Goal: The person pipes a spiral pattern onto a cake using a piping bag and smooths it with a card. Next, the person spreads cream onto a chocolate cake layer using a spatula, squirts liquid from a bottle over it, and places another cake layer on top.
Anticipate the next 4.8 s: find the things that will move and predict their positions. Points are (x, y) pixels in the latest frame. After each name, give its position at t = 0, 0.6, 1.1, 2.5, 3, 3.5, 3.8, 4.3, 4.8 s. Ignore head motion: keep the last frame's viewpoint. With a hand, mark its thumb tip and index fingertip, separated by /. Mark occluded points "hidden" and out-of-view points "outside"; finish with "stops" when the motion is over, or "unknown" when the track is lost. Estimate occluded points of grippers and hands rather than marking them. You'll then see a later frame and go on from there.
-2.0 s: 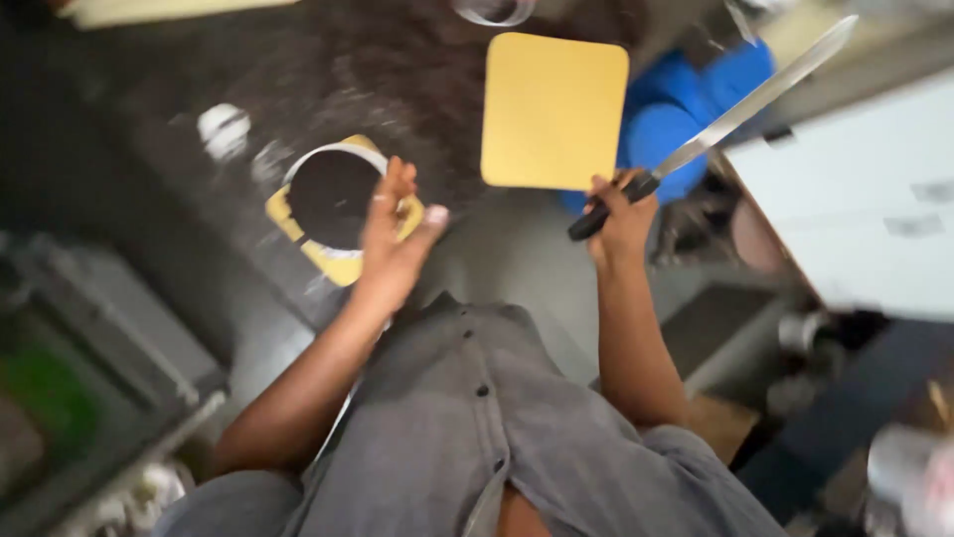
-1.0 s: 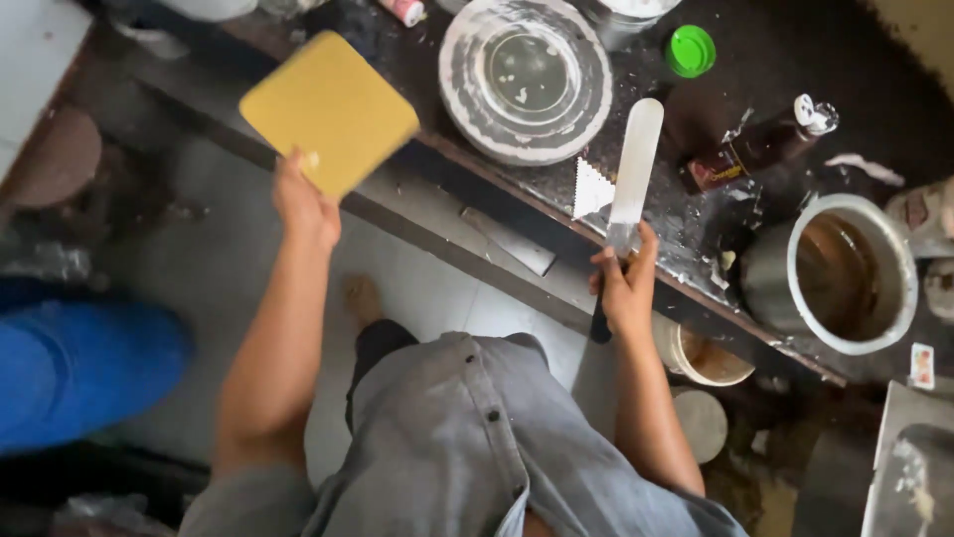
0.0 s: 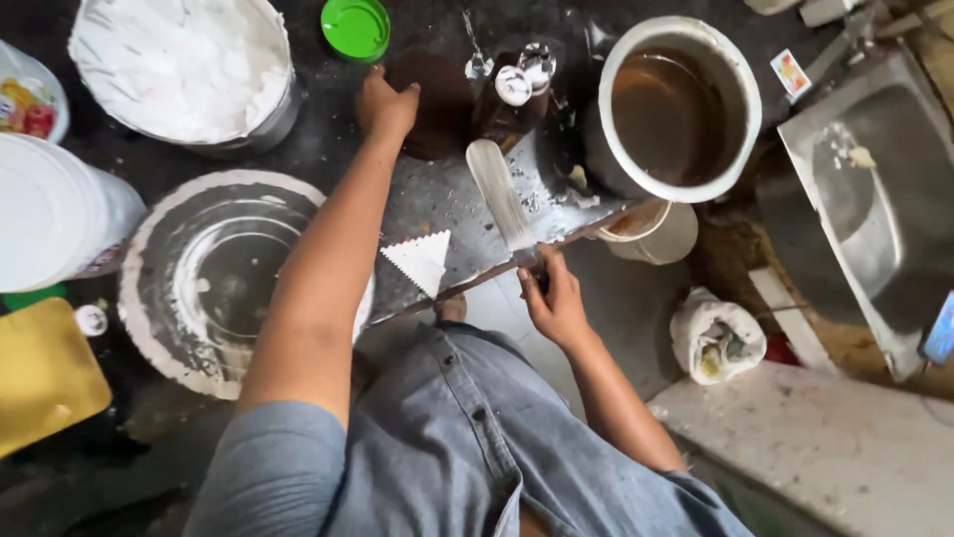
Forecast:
black-handled icing spatula: (513, 224) (515, 169) (337, 131) (309, 147) (319, 203) (326, 285) (294, 230) (252, 256) (306, 301)
round chocolate cake layer: (432, 104) (391, 123) (246, 299) (250, 280) stops
left hand: (413, 83)/(376, 65) (388, 127)/(363, 110) (193, 287)/(132, 265) unknown
right hand: (521, 270)/(532, 244) (521, 226)/(526, 209) (371, 165)/(370, 154) (328, 160)/(299, 128) (405, 247)/(361, 210) (389, 278)/(351, 273) (369, 247)/(321, 227) (321, 265)/(286, 241) (357, 293)/(328, 279)

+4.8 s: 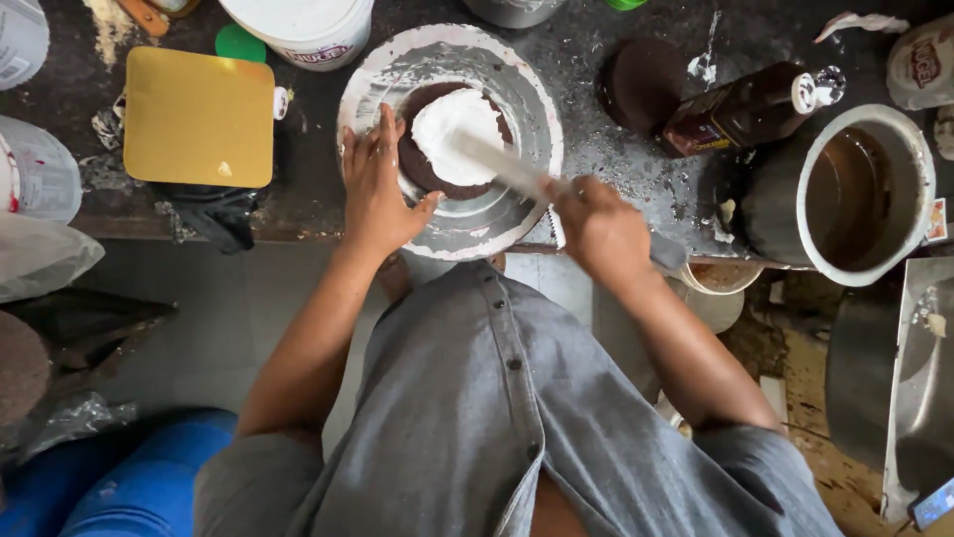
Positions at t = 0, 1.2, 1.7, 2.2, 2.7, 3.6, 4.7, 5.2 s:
black-handled icing spatula: (540, 185) (534, 188) (606, 163) (620, 82) outside stops
chocolate syrup bottle: (741, 110) (741, 110) (741, 110) (741, 110) (770, 105) (531, 65) (532, 75) (540, 71)
left hand: (439, 197)/(379, 105) (446, 206)/(371, 115) (419, 195)/(367, 110) (473, 222)/(428, 144) (629, 185)/(620, 145) (559, 82)/(521, 16) (547, 110)/(506, 23) (546, 130)/(489, 6)
right hand: (560, 204)/(548, 177) (541, 227)/(534, 196) (602, 202)/(603, 179) (591, 30)/outside (756, 96)/(848, 115) (503, 103)/(554, 15) (508, 107)/(559, 25) (523, 130)/(579, 32)

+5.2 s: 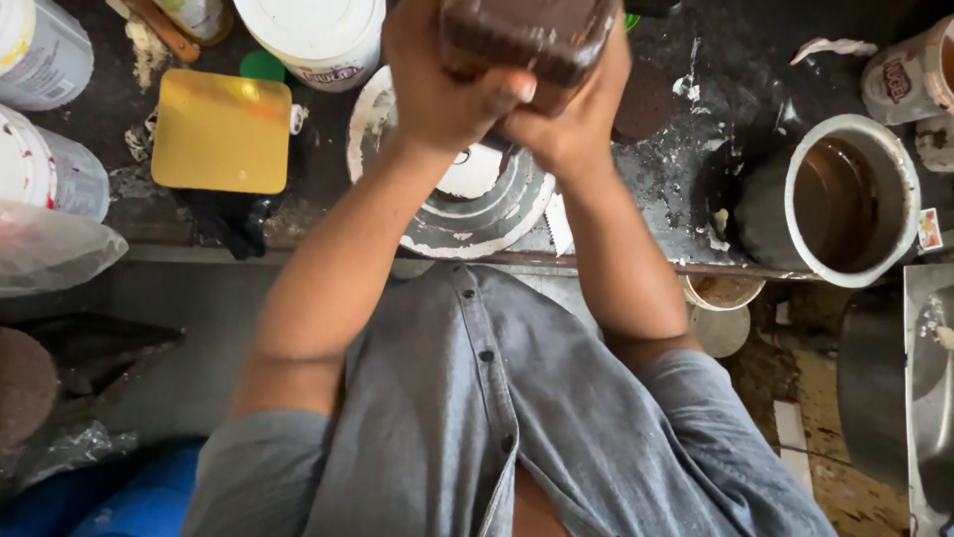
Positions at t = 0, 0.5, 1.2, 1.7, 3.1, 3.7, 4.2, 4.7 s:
round chocolate cake layer: (644, 100) (644, 100) (644, 100) hidden (635, 109) (474, 139) (458, 137) (462, 142)
chocolate syrup bottle: (522, 48) (502, 60) (529, 52) (637, 27) (747, 172) stops
left hand: (527, 92)/outside (510, 90)/(478, 12) (505, 148)/outside (383, 18)/outside (644, 108)/(630, 78) (459, 151)/(432, 129) (437, 129)/(411, 97) outside
right hand: (511, 108)/(556, 18) (482, 136)/(550, 13) (493, 132)/outside (678, 6)/outside (674, 222)/(652, 221) (498, 146)/(507, 91) (471, 160)/(462, 117) (608, 24)/(598, 7)

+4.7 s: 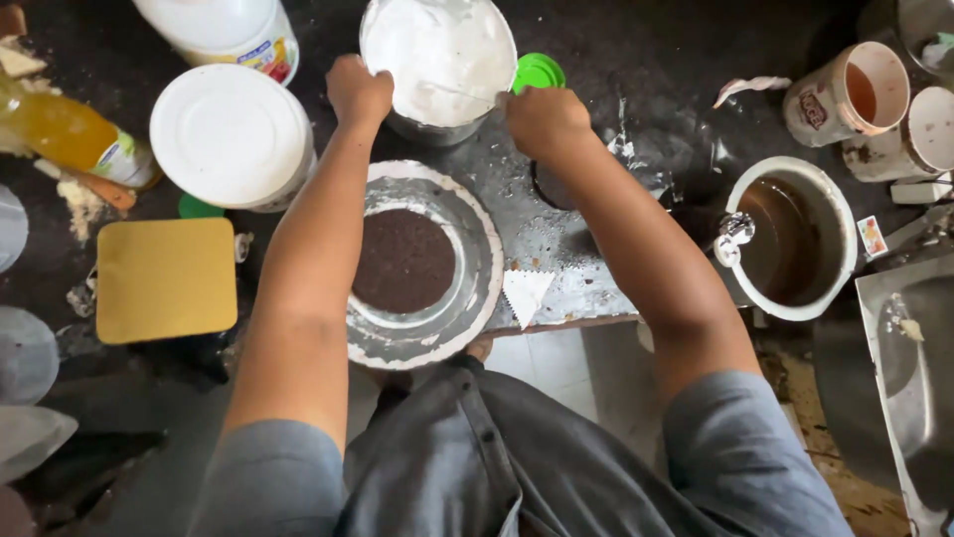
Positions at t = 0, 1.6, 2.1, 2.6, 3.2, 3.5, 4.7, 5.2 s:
black-handled icing spatula: (499, 101) (512, 279) (477, 264) (503, 274) (483, 310) (491, 273) (465, 284) (471, 336)
left hand: (382, 73)/(370, 77) (377, 43)/(366, 54) (305, 270)/(281, 265) (293, 343)/(340, 329) (265, 320)/(324, 299) (258, 325)/(318, 299) (258, 334)/(324, 307) (255, 337)/(324, 309)
right hand: (521, 122)/(510, 106) (544, 320)/(522, 286) (500, 288)/(477, 272) (534, 298)/(518, 274) (511, 347)/(496, 316) (515, 311)/(499, 285) (496, 309)/(479, 289) (493, 352)/(483, 340)

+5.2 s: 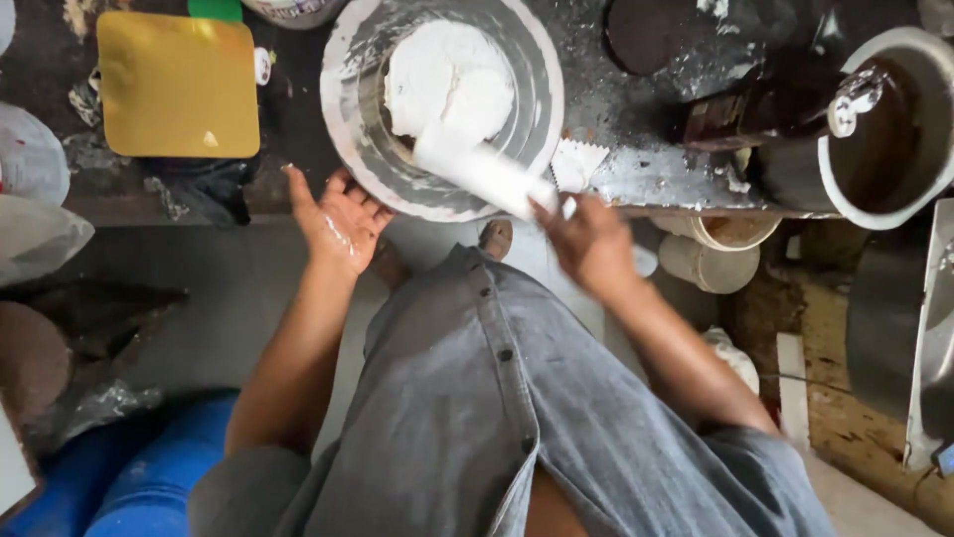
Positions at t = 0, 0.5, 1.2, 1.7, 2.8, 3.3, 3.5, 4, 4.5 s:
black-handled icing spatula: (525, 194) (543, 175) (558, 181) (559, 165) (533, 173) (547, 156) hidden hidden hidden
chocolate syrup bottle: (768, 115) (768, 115) (768, 115) (768, 115) (768, 115) (768, 115) (768, 115) (768, 115) (775, 96)
left hand: (286, 171)/(359, 157) (296, 172)/(369, 159) (284, 166)/(366, 154) (321, 165)/(404, 173) (345, 166)/(356, 159) (397, 203)/(402, 202) (403, 219)/(408, 218) (348, 205)/(331, 191) (648, 134)/(649, 133)
right hand: (545, 217)/(537, 201) (566, 202)/(551, 170) (575, 215)/(558, 183) (572, 202)/(557, 173) (560, 214)/(550, 179) (584, 177)/(566, 160) unknown

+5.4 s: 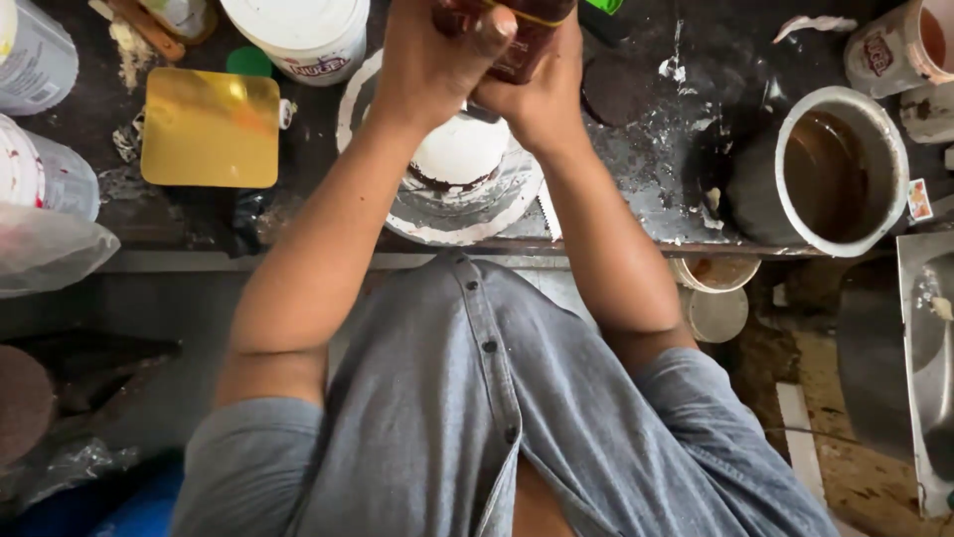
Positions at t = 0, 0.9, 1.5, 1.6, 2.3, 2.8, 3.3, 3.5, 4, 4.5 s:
chocolate syrup bottle: (504, 33) (490, 34) (496, 32) (481, 34) (496, 16) (537, 4) (542, 1) outside outside outside
left hand: (514, 39)/(503, 4) (475, 55)/(461, 1) (496, 45)/outside (476, 70)/(449, 14) unknown
right hand: (472, 72)/outside (463, 75)/(506, 6) (481, 78)/outside (473, 83)/outside (467, 45)/outside (493, 35)/outside (487, 51)/outside (471, 54)/outside (489, 30)/outside (503, 40)/outside

